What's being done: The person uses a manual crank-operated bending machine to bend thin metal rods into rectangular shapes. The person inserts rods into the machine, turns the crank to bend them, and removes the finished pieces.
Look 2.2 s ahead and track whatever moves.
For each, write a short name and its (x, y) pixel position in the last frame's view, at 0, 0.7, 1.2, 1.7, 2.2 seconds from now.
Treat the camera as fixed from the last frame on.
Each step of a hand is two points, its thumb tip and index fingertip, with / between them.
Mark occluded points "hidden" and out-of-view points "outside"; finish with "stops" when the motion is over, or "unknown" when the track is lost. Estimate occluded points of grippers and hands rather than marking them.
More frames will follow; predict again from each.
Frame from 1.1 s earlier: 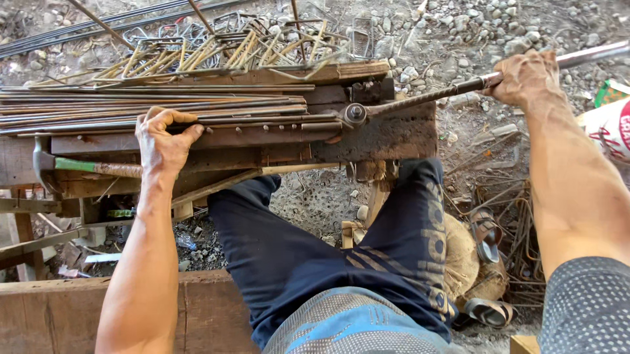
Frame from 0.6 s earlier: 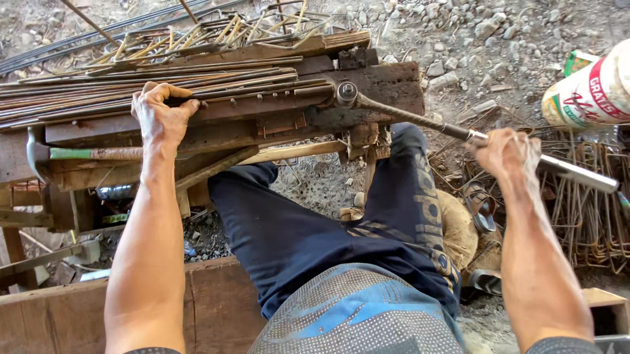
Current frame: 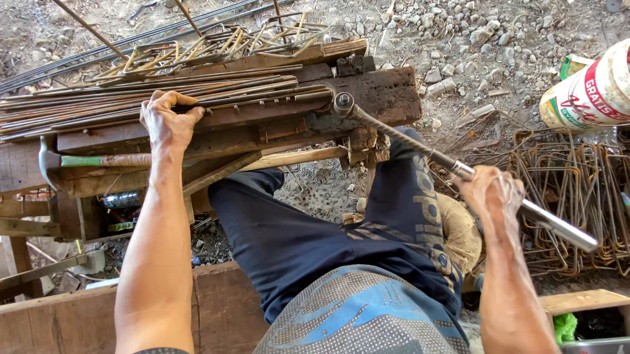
long steel bending lever: (468, 173) (474, 123) (463, 72) (442, 38) (420, 2)
thin metal rod: (209, 105) (207, 110) (209, 111) (211, 107) (274, 32)
left hand: (203, 111)/(195, 103) (208, 119)/(199, 111) (192, 110)/(199, 105) (196, 112)/(197, 110) (229, 98)/(240, 100)
right hand: (451, 175)/(469, 191) (470, 131)/(482, 118) (435, 92)/(459, 63) (421, 66)/(427, 34) (387, 69)/(382, 43)

